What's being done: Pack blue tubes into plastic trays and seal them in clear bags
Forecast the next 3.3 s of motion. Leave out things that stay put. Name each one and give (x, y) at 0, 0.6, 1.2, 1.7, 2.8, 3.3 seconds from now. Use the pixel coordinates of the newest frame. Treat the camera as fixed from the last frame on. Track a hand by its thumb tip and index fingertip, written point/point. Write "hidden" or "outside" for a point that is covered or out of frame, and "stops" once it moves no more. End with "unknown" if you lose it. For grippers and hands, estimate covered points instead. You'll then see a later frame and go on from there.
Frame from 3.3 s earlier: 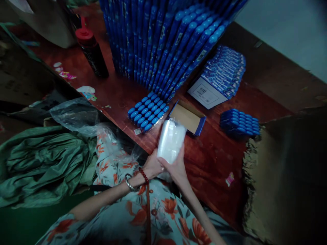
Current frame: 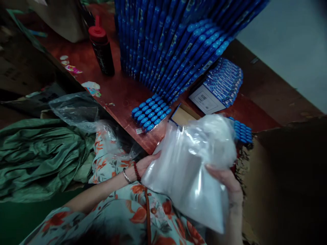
stack of clear plastic bags: (190, 170) (198, 164) (176, 158) (192, 178) (206, 160) (201, 161)
blue cardboard tray: (184, 116) (184, 116) (184, 116) (184, 116) (184, 116) (192, 112)
left hand: (160, 156)/(168, 162) (167, 158)/(167, 154) (161, 147)/(155, 139) (188, 159)/(192, 161) (187, 160)/(191, 147) (172, 151)/(178, 143)

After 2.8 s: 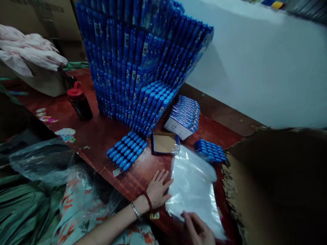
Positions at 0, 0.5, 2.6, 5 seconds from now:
stack of clear plastic bags: (194, 191) (202, 141) stops
blue cardboard tray: (165, 144) (165, 143) (100, 136) (100, 136)
stack of nested blue trays: (183, 116) (183, 116) (183, 116) (199, 115)
left hand: (173, 197)/(174, 179) (154, 189)/(159, 178) (138, 177)/(146, 166) (187, 128)/(181, 121)
right hand: (181, 214)/(180, 222) (168, 147)/(168, 146) (207, 136)/(203, 134) (211, 128)/(211, 127)

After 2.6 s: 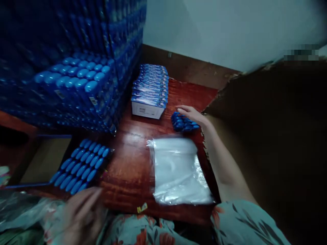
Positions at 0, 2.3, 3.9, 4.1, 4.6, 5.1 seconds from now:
stack of nested blue trays: (150, 90) (167, 86) (155, 96) (152, 98) (147, 109) (143, 115)
left hand: (101, 196)/(101, 183) (156, 107)/(148, 101) (140, 112)/(147, 101) (135, 113)/(142, 100) (122, 129)/(131, 117) (103, 193)/(111, 175)
right hand: (177, 110)/(174, 107) (183, 97)/(183, 95) (174, 65)/(172, 73) (161, 65)/(160, 69) (161, 85)/(162, 87) (166, 125)/(163, 123)

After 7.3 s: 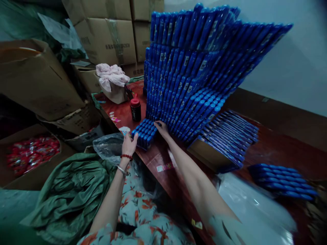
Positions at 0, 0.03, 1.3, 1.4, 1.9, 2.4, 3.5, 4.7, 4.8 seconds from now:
stack of clear plastic bags: (258, 211) (258, 211) (258, 211) (258, 211) (258, 211) (258, 211) (255, 223) stops
blue cardboard tray: (145, 144) (145, 144) (184, 201) (192, 204) hidden hidden (178, 200) stops
block of blue tubes: (145, 131) (145, 131) (190, 178) stops
single clear plastic bag: hidden hidden hidden hidden (231, 241) (215, 200) hidden hidden hidden
left hand: (137, 133)/(130, 130) (136, 132)/(129, 129) (195, 187)/(195, 171) (201, 193)/(205, 178) (225, 219)/(213, 228) (202, 198)/(190, 198) (232, 229)/(226, 227) (224, 230)/(225, 228) (228, 232)/(236, 228)
right hand: (153, 121)/(153, 121) (153, 122)/(153, 122) (244, 215)/(242, 220) (252, 218)/(250, 223) (230, 225)/(232, 224) (245, 191)/(236, 189) (269, 199)/(274, 192) (251, 175)/(253, 180) (255, 176)/(255, 181)

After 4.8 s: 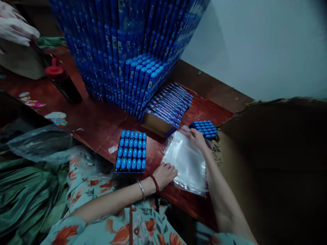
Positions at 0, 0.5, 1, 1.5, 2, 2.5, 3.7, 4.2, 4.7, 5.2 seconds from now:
stack of clear plastic bags: (186, 162) (186, 159) (187, 157) (181, 177) (186, 158) (185, 160) (184, 157) stops
single clear plastic bag: hidden hidden hidden hidden hidden hidden (180, 153) (186, 153) (188, 152) (183, 149)
left hand: (170, 177)/(175, 172) (181, 166)/(179, 165) (179, 168)/(177, 168) (171, 193)/(169, 192) (177, 167)/(175, 167) (177, 173)/(175, 173) (168, 148)/(164, 151) (182, 149)/(172, 146) (179, 137)/(175, 139) (177, 143)/(178, 149)
right hand: (187, 133)/(188, 136) (185, 155)/(183, 153) (186, 143)/(186, 138) (182, 144)/(188, 136) (186, 128)/(191, 129) (192, 128)/(190, 128) (186, 150)/(187, 155) (195, 145)/(195, 145) (168, 176)/(167, 170) (186, 147)/(184, 138)

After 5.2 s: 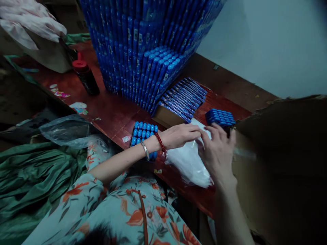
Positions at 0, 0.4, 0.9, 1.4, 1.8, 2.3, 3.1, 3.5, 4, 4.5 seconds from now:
block of blue tubes: (144, 135) (144, 135) (144, 135) (144, 135) (144, 135) (144, 135) (140, 157) (141, 153) stops
single clear plastic bag: (197, 142) (188, 119) (133, 82) (142, 109) (143, 117) (148, 119) (143, 126) (145, 128) (144, 133) (143, 149)
left hand: (191, 135)/(191, 141) (172, 109)/(173, 112) (125, 88)/(126, 100) (133, 120)/(132, 121) (126, 131)/(130, 133) (132, 119)/(134, 123) (123, 141)/(127, 141) (126, 138)/(127, 141) (119, 151)/(125, 154) (119, 174)/(122, 173)
right hand: (200, 139)/(198, 131) (201, 127)/(199, 124) (166, 78)/(165, 85) (152, 121)/(155, 110) (162, 118)/(159, 115) (159, 125)/(155, 127) (152, 137)/(152, 135) (156, 142)/(160, 134) (160, 150)/(157, 153) (156, 175)/(152, 169)

